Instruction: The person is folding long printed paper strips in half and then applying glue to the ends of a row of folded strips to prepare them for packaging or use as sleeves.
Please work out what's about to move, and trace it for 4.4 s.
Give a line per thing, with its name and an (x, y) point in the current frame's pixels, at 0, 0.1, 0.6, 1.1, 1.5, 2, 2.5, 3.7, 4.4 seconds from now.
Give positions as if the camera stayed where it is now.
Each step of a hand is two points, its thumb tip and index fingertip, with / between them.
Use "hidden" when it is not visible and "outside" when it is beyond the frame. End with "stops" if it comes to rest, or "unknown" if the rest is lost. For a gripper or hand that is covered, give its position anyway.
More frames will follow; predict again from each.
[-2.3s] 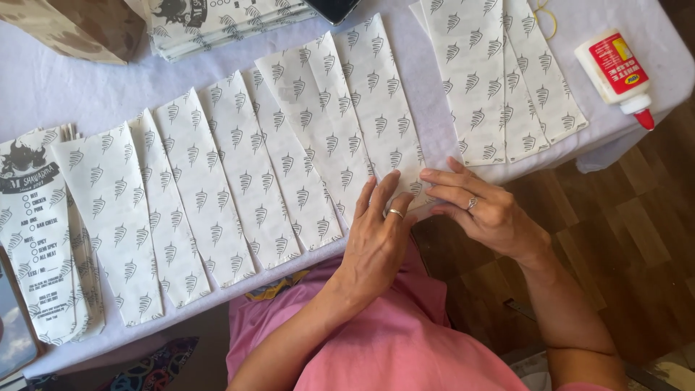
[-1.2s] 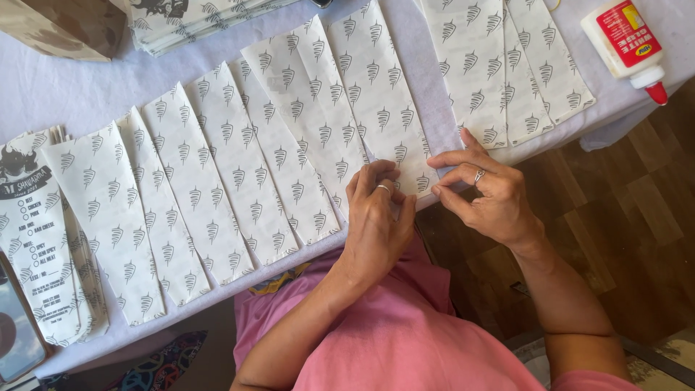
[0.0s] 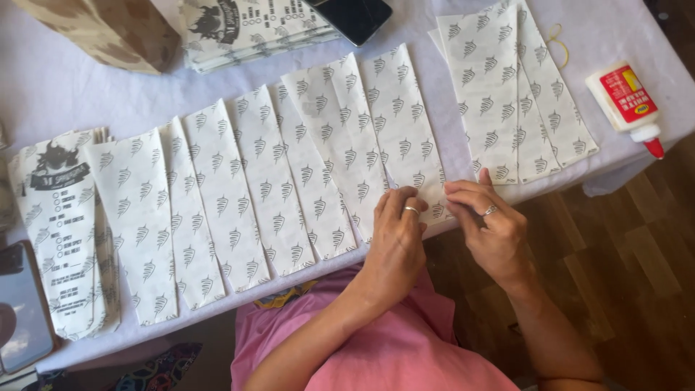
patterned white paper sleeve: (313, 176) (313, 176) (313, 176) (313, 176) (313, 176) (313, 176) (313, 176) (325, 150) (348, 149)
patterned white paper sleeve: (342, 147) (342, 147) (358, 136) (370, 140) (368, 139) (367, 139) (367, 138) (395, 131) (417, 121)
patterned white paper sleeve: (404, 133) (403, 134) (428, 116) (466, 141) stops
left hand: (420, 224)/(423, 215) (419, 225)/(430, 216) (417, 239)/(408, 196) (404, 238)/(405, 221) (400, 234)/(396, 237) (398, 229)/(391, 233) (393, 233)/(389, 230) (420, 240)/(386, 200) (382, 244)/(381, 241)
right hand: (446, 201)/(447, 198) (451, 198)/(446, 198) (460, 192)/(456, 178) (420, 228)/(419, 222) (421, 224)/(420, 223) (414, 218)/(426, 220) (418, 212)/(418, 209) (431, 207)/(417, 196) (403, 236)/(401, 227)

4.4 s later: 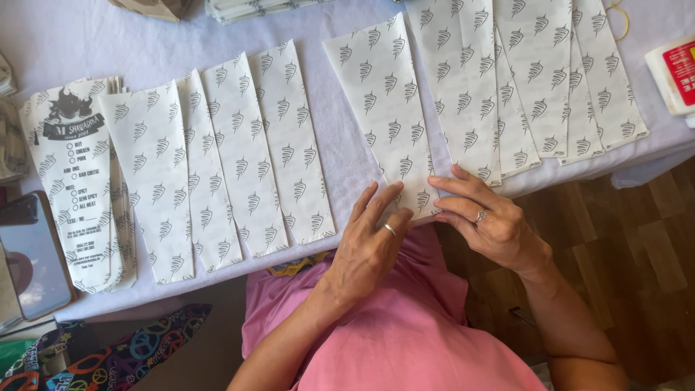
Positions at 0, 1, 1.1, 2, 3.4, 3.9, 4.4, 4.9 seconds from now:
patterned white paper sleeve: (293, 144) (293, 144) (293, 144) (293, 144) (344, 126) (349, 126) stops
patterned white paper sleeve: (387, 114) (382, 110) (376, 113) (355, 128) (378, 132) stops
left hand: (410, 220)/(408, 216) (414, 213)/(402, 210) (411, 215)/(401, 210) (392, 221)/(403, 194) (372, 231)/(369, 223) (366, 229)/(363, 232) (373, 226)/(359, 226) (387, 214)/(356, 197)
right hand: (431, 212)/(431, 203) (417, 200)/(433, 188) (422, 197)/(430, 188) (426, 192)/(423, 191) (386, 227)/(384, 211) (395, 221)/(394, 221) (387, 215)/(396, 213) (386, 212)/(388, 204)

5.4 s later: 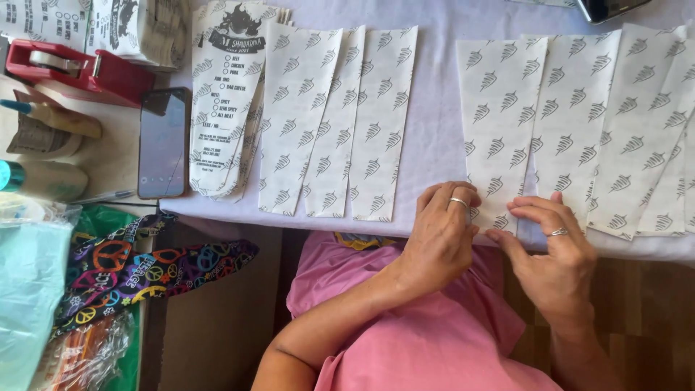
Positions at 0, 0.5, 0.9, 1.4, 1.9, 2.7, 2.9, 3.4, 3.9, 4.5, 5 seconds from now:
patterned white paper sleeve: (335, 125) (335, 125) (335, 125) (335, 125) (335, 125) (335, 125) (335, 125) (335, 125) (337, 121) (435, 119) (439, 127)
patterned white paper sleeve: (382, 123) (384, 116) (480, 125) (473, 126) (472, 126) (470, 126) (470, 126) (464, 131) (470, 132) (516, 124) (516, 124)
patterned white paper sleeve: (498, 130) (503, 132) (557, 128) stops
left hand: (464, 229)/(473, 207) (428, 189)/(402, 154) (513, 244)/(489, 177) (451, 229)/(456, 218) (450, 224)/(446, 227) (444, 225)/(447, 211) (436, 210)/(445, 207) (441, 216)/(446, 200) (385, 193)/(369, 159) (437, 240)/(438, 207) (426, 234)/(422, 232)
right hand: (489, 228)/(514, 215) (496, 230)/(501, 208) (551, 218)/(539, 203) (475, 232)/(474, 219) (481, 228)/(480, 228) (477, 220)/(478, 212) (476, 223)/(477, 211) (459, 223)/(477, 211) (460, 226)/(459, 209) (451, 233)/(453, 215) (450, 233)/(449, 228)

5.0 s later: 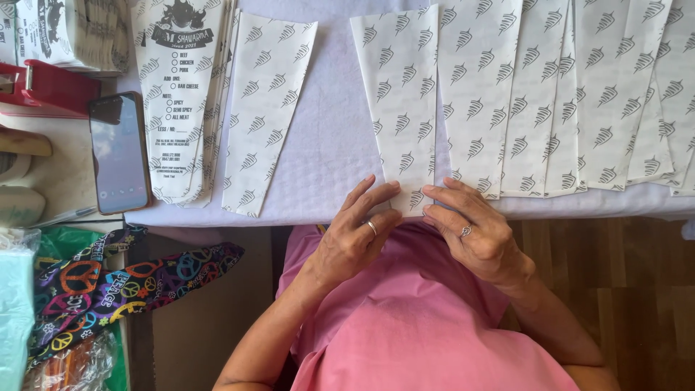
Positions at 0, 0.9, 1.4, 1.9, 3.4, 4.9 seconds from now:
patterned white paper sleeve: (264, 111) (264, 111) (264, 111) (264, 111) (376, 111) (372, 114)
patterned white paper sleeve: (401, 106) (402, 107) (401, 110) (396, 108) (441, 97) (441, 97)
left hand: (400, 217)/(396, 215) (399, 209)/(395, 205) (397, 201)/(392, 193) (388, 202)/(393, 189) (374, 218)/(373, 209) (393, 206)/(365, 192)
right hand: (424, 214)/(422, 209) (415, 203)/(425, 195) (423, 203)/(422, 194) (410, 201)/(418, 196) (396, 218)/(392, 208) (394, 205)/(393, 195)

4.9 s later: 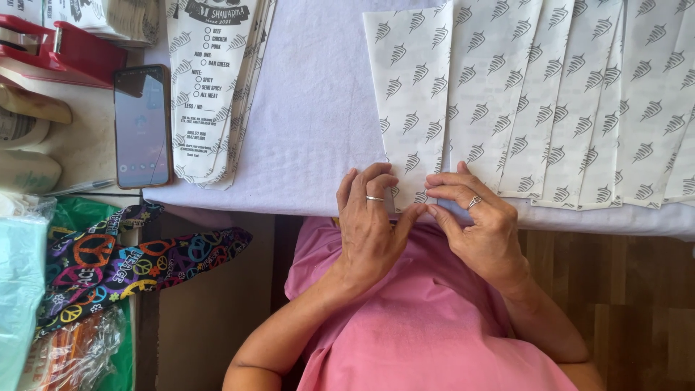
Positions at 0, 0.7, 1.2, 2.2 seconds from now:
patterned white paper sleeve: (413, 106) (413, 105) (412, 102) (493, 73)
patterned white paper sleeve: (484, 96) (484, 96) (484, 96) (556, 102)
patterned white paper sleeve: (536, 104) (536, 104) (536, 104) (594, 96)
patterned white paper sleeve: (578, 109) (578, 109) (578, 109) (609, 92)
patterned white paper sleeve: (604, 137) (604, 137) (604, 137) (630, 92)
patterned white paper sleeve: (653, 104) (653, 104) (653, 104) (641, 83)
patterned white paper sleeve: (683, 168) (683, 168) (683, 168) (689, 81)
left hand: (422, 204)/(396, 187) (421, 204)/(396, 184) (397, 198)/(394, 188) (539, 153)/(486, 89)
right hand: (424, 202)/(425, 192) (429, 201)/(424, 192) (423, 203)/(425, 191) (611, 151)/(690, 106)

